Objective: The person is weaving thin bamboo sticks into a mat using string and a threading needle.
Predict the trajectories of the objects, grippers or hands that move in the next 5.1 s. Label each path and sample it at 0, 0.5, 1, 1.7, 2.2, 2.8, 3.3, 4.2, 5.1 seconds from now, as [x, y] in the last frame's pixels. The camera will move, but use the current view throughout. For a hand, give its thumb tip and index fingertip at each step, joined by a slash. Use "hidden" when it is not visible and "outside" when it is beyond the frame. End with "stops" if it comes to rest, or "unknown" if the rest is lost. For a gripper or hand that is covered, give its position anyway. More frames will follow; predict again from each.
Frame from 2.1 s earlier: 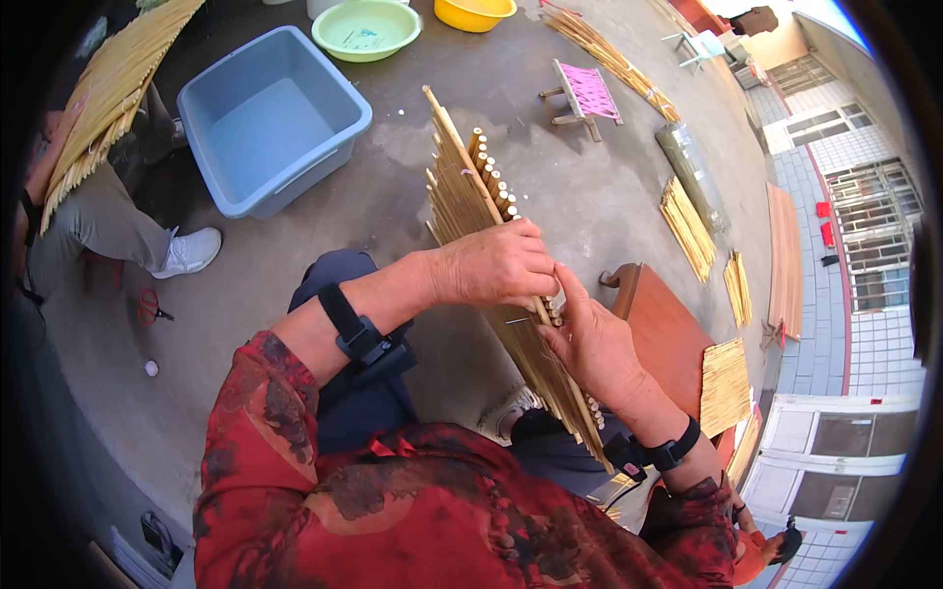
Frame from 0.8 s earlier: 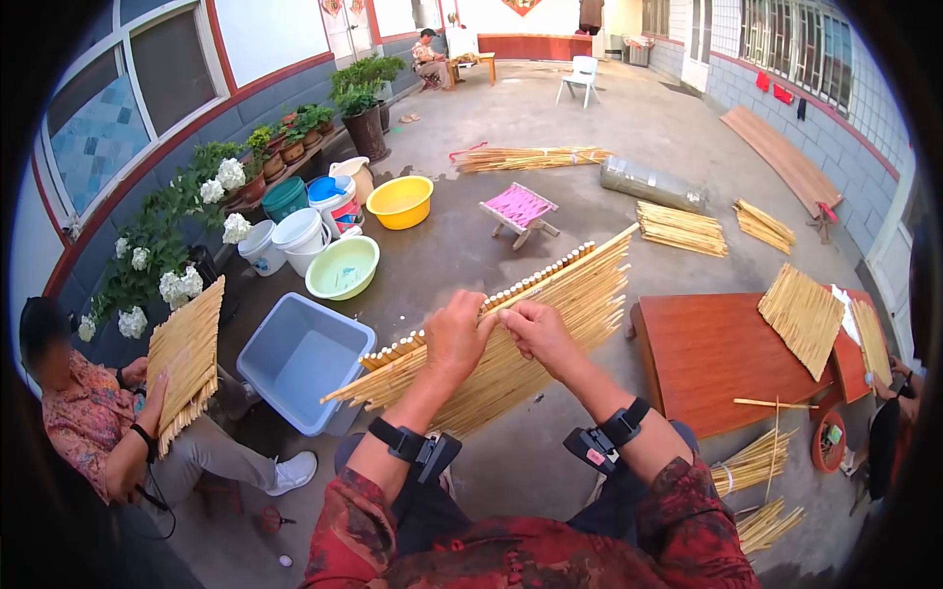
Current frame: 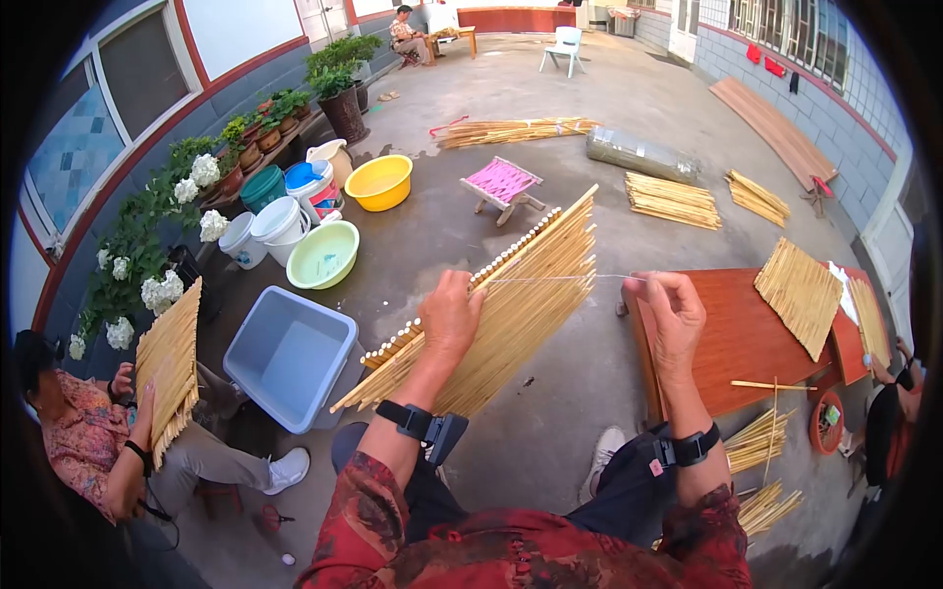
woven bamboo stick mat: [494, 317] [486, 322] [520, 349] [520, 351] [516, 349] [514, 339] [515, 342] [536, 321] [509, 325]
white string with threading needle: [557, 277] [602, 356] [573, 381] [530, 340] [528, 331] [630, 363] [638, 395] [610, 380] [547, 337]
left hand: [482, 294]/[469, 281] [468, 301]/[454, 291] [525, 346]/[519, 332] [523, 338]/[519, 319] [519, 334]/[522, 307] [515, 317]/[507, 278] [513, 321]/[512, 299] [517, 311]/[515, 291] [488, 300]/[478, 282]
right hand: [649, 282]/[646, 282] [751, 392]/[749, 399] [572, 357]/[572, 355] [531, 342]/[532, 348] [530, 331]/[528, 336] [736, 419]/[738, 419] [721, 359]/[724, 354] [529, 320]/[522, 333] [619, 293]/[610, 295]

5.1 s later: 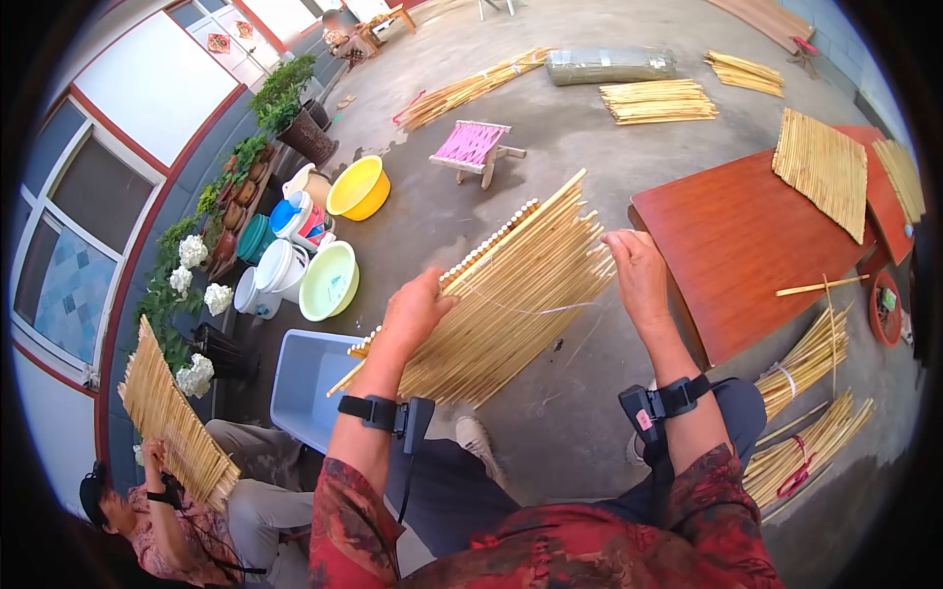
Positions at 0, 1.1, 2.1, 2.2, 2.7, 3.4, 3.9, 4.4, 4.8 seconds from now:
woven bamboo stick mat: [494, 309] [478, 343] [473, 347] [473, 348] [475, 351] [479, 346] [513, 353] [546, 362] [535, 339]
white string with threading needle: [538, 311] [466, 304] [458, 318] [459, 320] [463, 319] [475, 317] [526, 348] [574, 375] [556, 351]
left hand: [461, 291]/[446, 274] [448, 322]/[436, 293] [445, 335]/[433, 305] [445, 336]/[433, 306] [448, 337]/[434, 306] [458, 332]/[445, 302] [502, 364]/[491, 342] [540, 390]/[535, 371] [524, 350]/[522, 325]
right hand: [605, 237]/[598, 241] [488, 321]/[478, 302] [482, 336]/[470, 314] [482, 337]/[470, 315] [485, 334]/[474, 317] [494, 329]/[489, 315] [536, 358]/[536, 355] [568, 392]/[560, 393] [567, 363]/[563, 362]

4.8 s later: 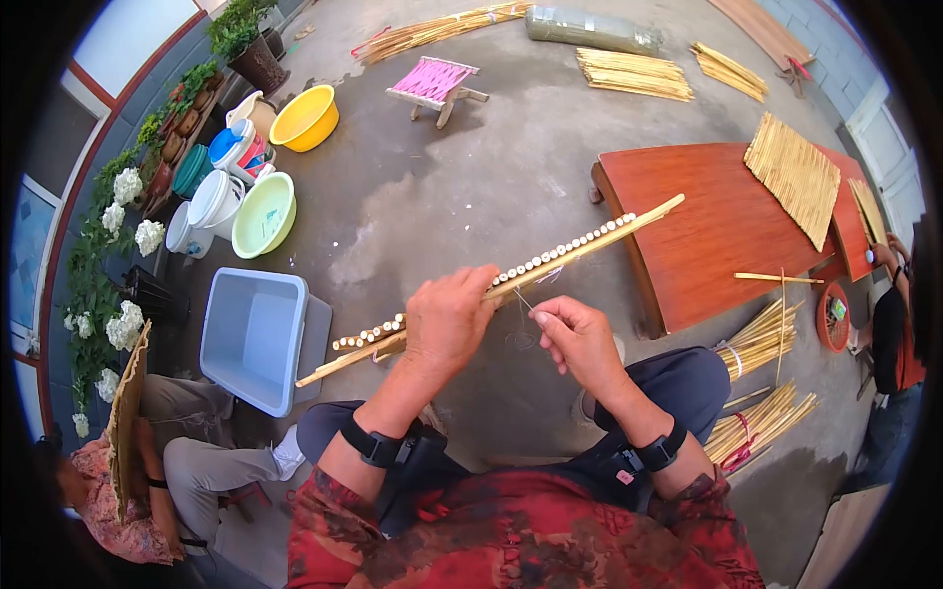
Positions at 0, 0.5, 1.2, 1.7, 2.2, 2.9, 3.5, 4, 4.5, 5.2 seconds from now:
woven bamboo stick mat: [504, 290] [469, 260] [460, 258] [460, 259] [459, 259] [478, 274] [497, 282] [496, 283] [503, 290] [494, 344]
white string with threading needle: [525, 305] [485, 237] [475, 226] [475, 228] [475, 229] [502, 257] [517, 284] [517, 291] [540, 279] [569, 409]
left hand: [491, 302]/[491, 273] [459, 242]/[455, 216] [451, 228]/[446, 202] [451, 228]/[448, 203] [452, 227]/[449, 203] [470, 270]/[472, 237] [483, 292]/[490, 263] [487, 302]/[495, 272] [494, 310]/[502, 280] [519, 418]/[523, 392]
right hand: [537, 319]/[532, 317] [496, 250]/[502, 246] [486, 234]/[484, 226] [492, 234]/[487, 225] [495, 233]/[491, 225] [520, 268]/[515, 258] [536, 293]/[530, 282] [530, 294]/[524, 286] [530, 296]/[526, 297] [570, 406]/[559, 405]

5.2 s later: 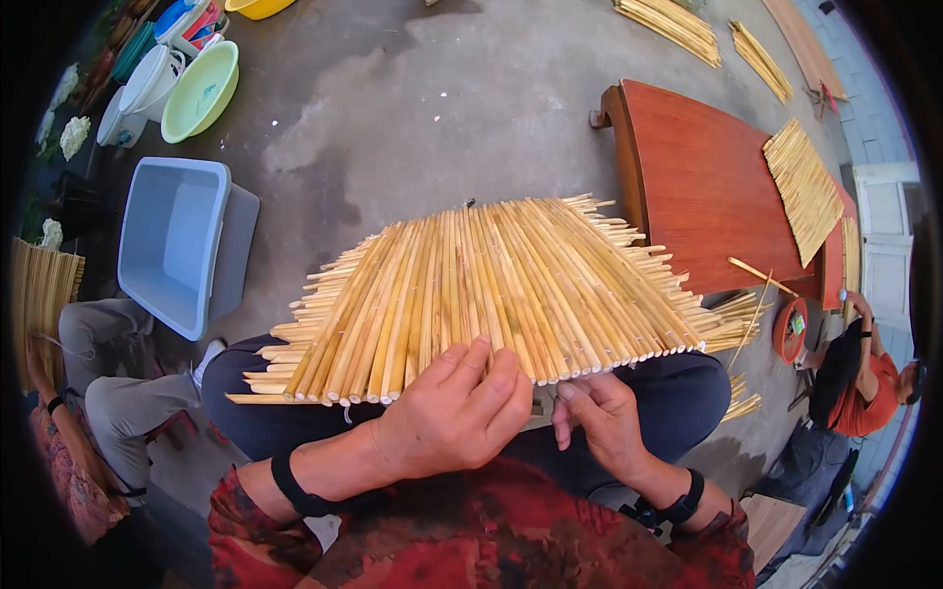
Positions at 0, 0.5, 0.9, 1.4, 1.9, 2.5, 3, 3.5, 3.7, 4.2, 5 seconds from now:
woven bamboo stick mat: [479, 294] [504, 292] [512, 290] [497, 293] [488, 292] [488, 298] [406, 346] [375, 349] [366, 339] [359, 320] [341, 348]
white string with threading needle: [557, 389] [579, 369] [568, 351] [575, 371] [562, 358] [567, 366] [458, 448] [437, 447] [441, 453] [384, 391] [558, 213]
left hand: [502, 405]/[515, 376] [502, 392]/[542, 355] [497, 375]/[538, 340] [509, 375]/[544, 338] [520, 372]/[549, 338] [510, 371]/[542, 338] [382, 386]/[401, 375] [365, 416]/[375, 407] [364, 414]/[375, 404] [373, 419]/[385, 409] [371, 403]/[378, 396]
right hand: [561, 387]/[544, 380] [562, 373]/[539, 375] [559, 350]/[537, 358] [561, 346]/[554, 349] [574, 306]/[572, 327] [577, 308]/[545, 318] [573, 481]/[577, 476] [428, 399]/[435, 398] [413, 400]/[419, 394] [388, 369]/[400, 370] unknown

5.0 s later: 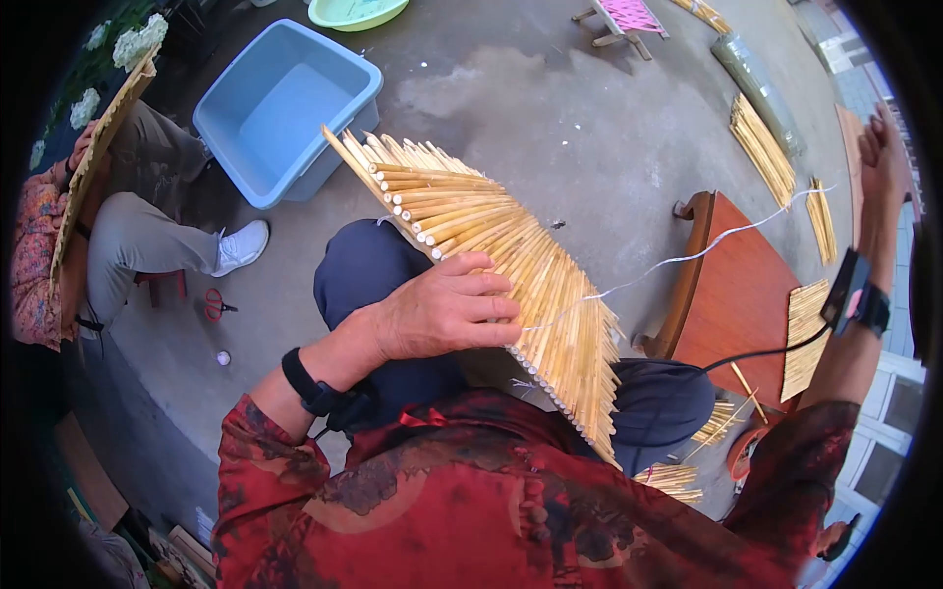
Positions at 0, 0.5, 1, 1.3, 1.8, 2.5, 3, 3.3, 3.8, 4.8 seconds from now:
woven bamboo stick mat: [501, 272] [502, 283] [497, 288] [486, 297] [503, 273] stops
white string with threading needle: [670, 261] [530, 313] [694, 225] [550, 267] [534, 302] [516, 313] [486, 345] [487, 337] [469, 358] [476, 306]
left hand: [494, 331]/[513, 326] [495, 322]/[510, 305] [500, 319]/[512, 302] [489, 325]/[495, 305] [490, 340]/[495, 304] [512, 337]/[508, 316] [472, 342]/[479, 346] [487, 336]/[483, 344] [437, 396]/[438, 402] [446, 357]/[464, 308]
right hand: [832, 106]/[818, 97] [535, 320]/[534, 308] [833, 153]/[834, 146] [584, 292]/[575, 264] [536, 315]/[538, 306] [535, 309]/[535, 299] [536, 321]/[535, 310] [532, 321]/[534, 311] [532, 308]/[535, 303] [537, 321]/[536, 313]

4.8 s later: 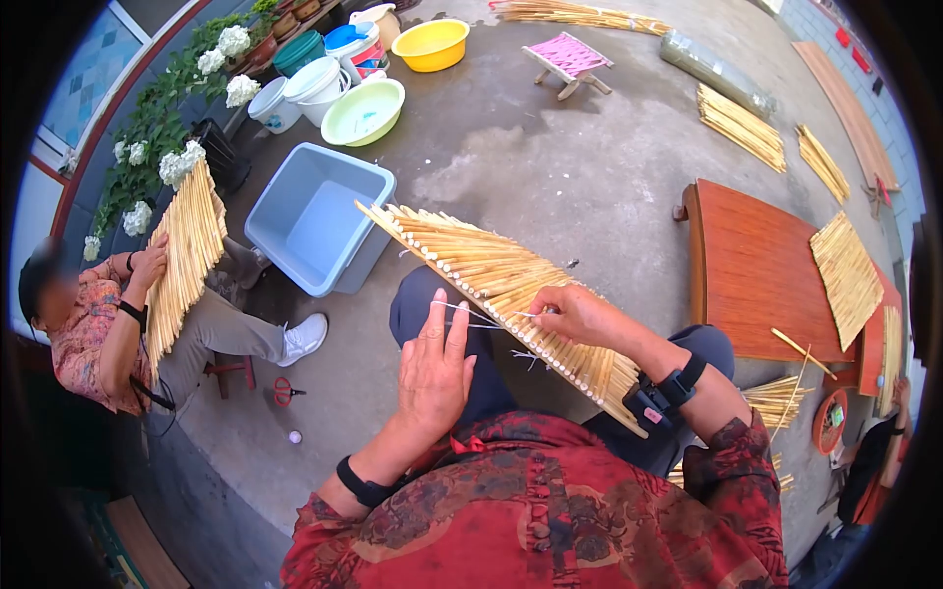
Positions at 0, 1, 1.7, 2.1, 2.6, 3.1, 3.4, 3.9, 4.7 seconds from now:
woven bamboo stick mat: [508, 294] [509, 282] [515, 290] [491, 273] [502, 284] [507, 288] [515, 290] [510, 291] [506, 281]
white string with threading needle: [479, 317] [503, 319] [560, 239] [513, 249] [528, 265] [539, 259] [555, 245] [579, 229] [545, 276]
left hand: [464, 361]/[462, 312] [492, 331]/[492, 325] [488, 312]/[493, 316] [486, 345]/[477, 345] [493, 342]/[482, 341] [487, 352]/[484, 343] [486, 349]/[484, 336] [482, 341]/[489, 328] [497, 325]/[506, 311]
right hand: [535, 321]/[536, 317] [536, 267]/[533, 283] [578, 198]/[569, 203] [592, 194]/[584, 197] [600, 172]/[593, 176] [621, 141]/[611, 145] [622, 139]/[612, 142] [669, 133]/[660, 134] [618, 227]/[605, 211]

